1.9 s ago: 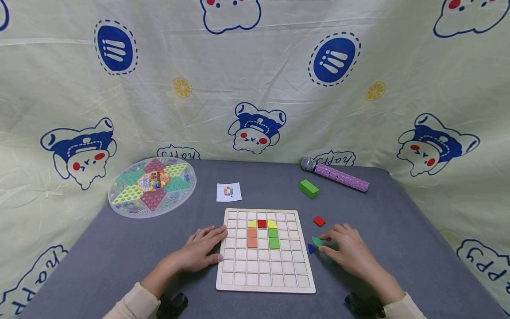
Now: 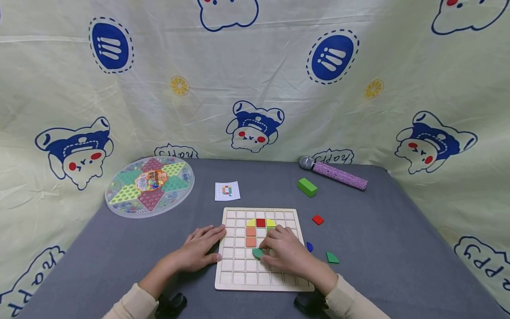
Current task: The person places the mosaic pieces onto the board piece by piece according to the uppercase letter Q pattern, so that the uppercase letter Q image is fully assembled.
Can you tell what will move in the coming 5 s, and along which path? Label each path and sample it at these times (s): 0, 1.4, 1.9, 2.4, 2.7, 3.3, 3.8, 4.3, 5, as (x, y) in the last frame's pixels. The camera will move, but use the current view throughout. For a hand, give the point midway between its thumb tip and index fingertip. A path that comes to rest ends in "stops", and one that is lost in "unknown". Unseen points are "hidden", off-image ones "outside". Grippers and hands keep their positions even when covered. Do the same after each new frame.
right hand: (270, 252) (263, 252) (270, 246) (290, 234) (301, 228) (315, 222) (321, 219) stops

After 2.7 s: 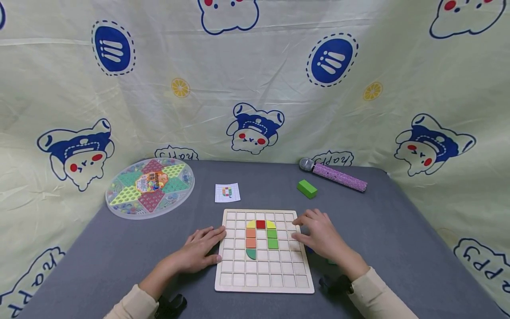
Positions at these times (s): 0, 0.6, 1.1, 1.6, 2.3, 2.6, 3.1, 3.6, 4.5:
red square tile: (318, 221) (318, 221) (318, 221) (317, 221) (318, 222) (318, 224) (318, 225) (318, 225) (308, 231)
right hand: (301, 229) (314, 224) (321, 221) (323, 220) (325, 221) (327, 223) (329, 224) (330, 225) (319, 232)

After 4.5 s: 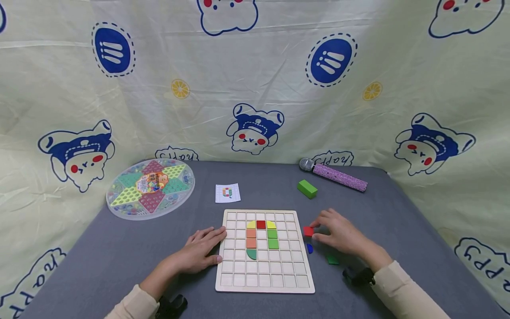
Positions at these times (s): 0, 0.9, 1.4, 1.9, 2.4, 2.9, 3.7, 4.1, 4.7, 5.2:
red square tile: (308, 231) (285, 246) (275, 251) (268, 254) (263, 254) stops
right hand: (319, 232) (297, 246) (286, 250) (280, 252) (276, 252) (276, 251) (299, 240) (314, 239) (333, 246) (343, 251)

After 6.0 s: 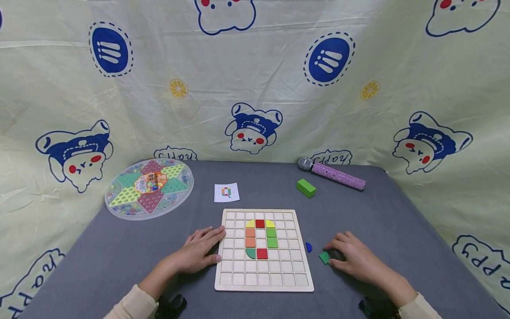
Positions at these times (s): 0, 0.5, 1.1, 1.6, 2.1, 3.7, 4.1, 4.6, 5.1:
green quarter-circle tile: (324, 258) (322, 257) (322, 258) (314, 255) (298, 255) (273, 253) stops
right hand: (333, 253) (328, 254) (327, 256) (319, 255) (304, 254) (280, 251) (281, 250) (298, 242) (310, 243)

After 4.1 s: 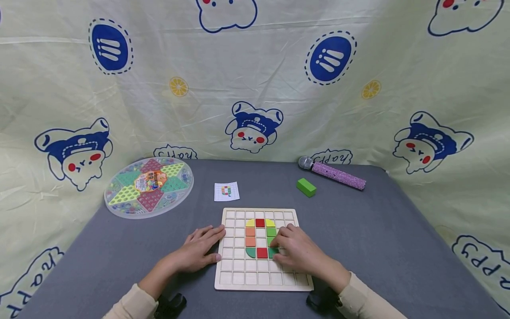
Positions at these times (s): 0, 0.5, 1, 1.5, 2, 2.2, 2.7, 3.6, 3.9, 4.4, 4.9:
right hand: (281, 249) (299, 242) (310, 243) (315, 245) (317, 247) (320, 249) (325, 258) (318, 251) (319, 253) (320, 254) (314, 254)

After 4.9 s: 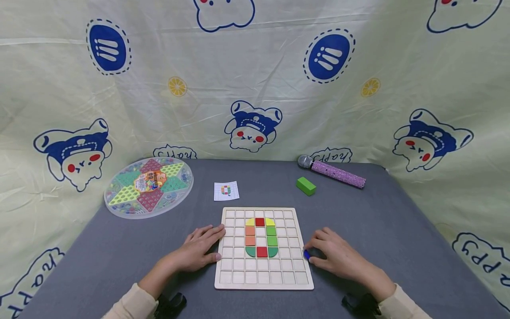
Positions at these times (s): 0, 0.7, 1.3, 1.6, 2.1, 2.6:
blue semicircle tile: (307, 255) (288, 260) (276, 263) stops
right hand: (314, 253) (297, 257) (284, 261) stops

